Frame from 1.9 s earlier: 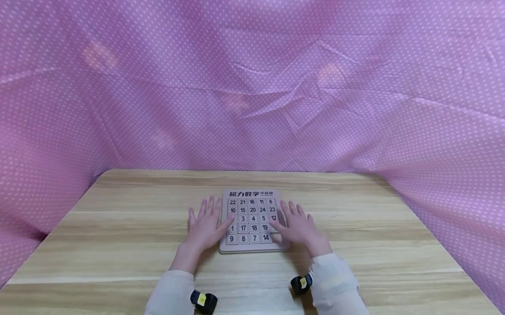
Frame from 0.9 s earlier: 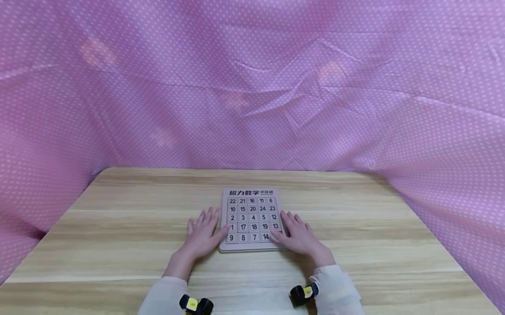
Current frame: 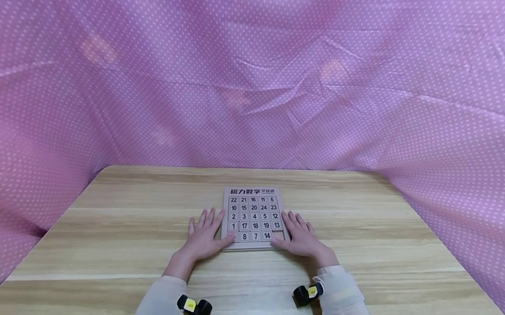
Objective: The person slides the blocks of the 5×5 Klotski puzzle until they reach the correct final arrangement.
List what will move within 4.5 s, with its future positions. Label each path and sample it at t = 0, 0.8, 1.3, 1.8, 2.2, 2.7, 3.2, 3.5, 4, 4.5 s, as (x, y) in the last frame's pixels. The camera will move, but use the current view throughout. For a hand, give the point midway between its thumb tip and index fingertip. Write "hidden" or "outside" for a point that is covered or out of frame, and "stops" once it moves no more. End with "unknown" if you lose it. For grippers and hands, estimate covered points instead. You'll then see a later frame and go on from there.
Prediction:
number 9 tile: (233, 237) (233, 237) (233, 237) (233, 237) (233, 237) (236, 237) (240, 237) (243, 237) hidden hidden

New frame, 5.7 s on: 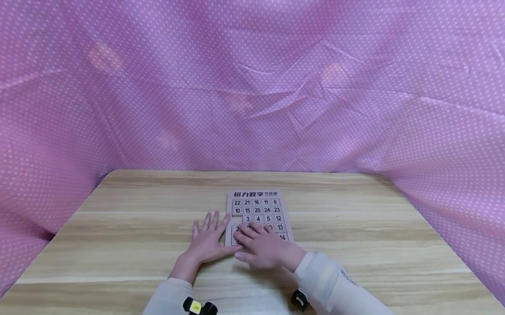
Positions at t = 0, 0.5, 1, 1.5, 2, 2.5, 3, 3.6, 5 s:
number 3 tile: (248, 219) (248, 219) (244, 219) (240, 220) stops
number 4 tile: (258, 219) (258, 219) (254, 219) (250, 220) stops
number 5 tile: (268, 219) (268, 219) (264, 219) (260, 219) stops
number 12 tile: (279, 219) (276, 219) (274, 219) (271, 219) stops
right hand: (231, 242) (259, 230) unknown

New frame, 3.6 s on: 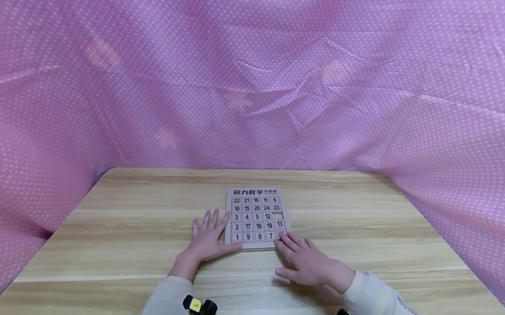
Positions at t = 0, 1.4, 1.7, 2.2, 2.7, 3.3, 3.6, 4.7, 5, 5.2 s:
right hand: (272, 254) (262, 240) (245, 242) unknown

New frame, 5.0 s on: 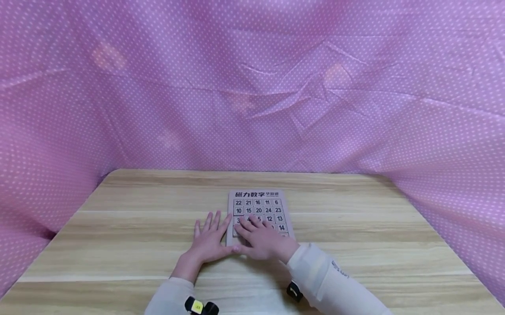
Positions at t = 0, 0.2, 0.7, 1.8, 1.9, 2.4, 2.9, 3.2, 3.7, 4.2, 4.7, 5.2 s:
number 4 tile: (249, 219) (249, 219) (249, 219) (249, 219) (249, 219) (249, 219) (244, 219) (242, 220) stops
number 13 tile: (280, 219) (280, 219) (280, 219) hidden hidden hidden hidden hidden (270, 219) stops

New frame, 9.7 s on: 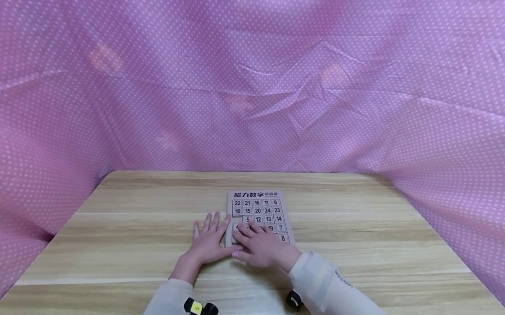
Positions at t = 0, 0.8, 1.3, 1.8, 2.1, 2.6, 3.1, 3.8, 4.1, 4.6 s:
number 8 tile: (283, 238) hidden hidden hidden hidden hidden (283, 238) (281, 230) stops
number 5 tile: (248, 220) (248, 220) (248, 220) (244, 220) (241, 220) stops
right hand: (229, 242) (239, 241) (264, 232) (260, 233) unknown

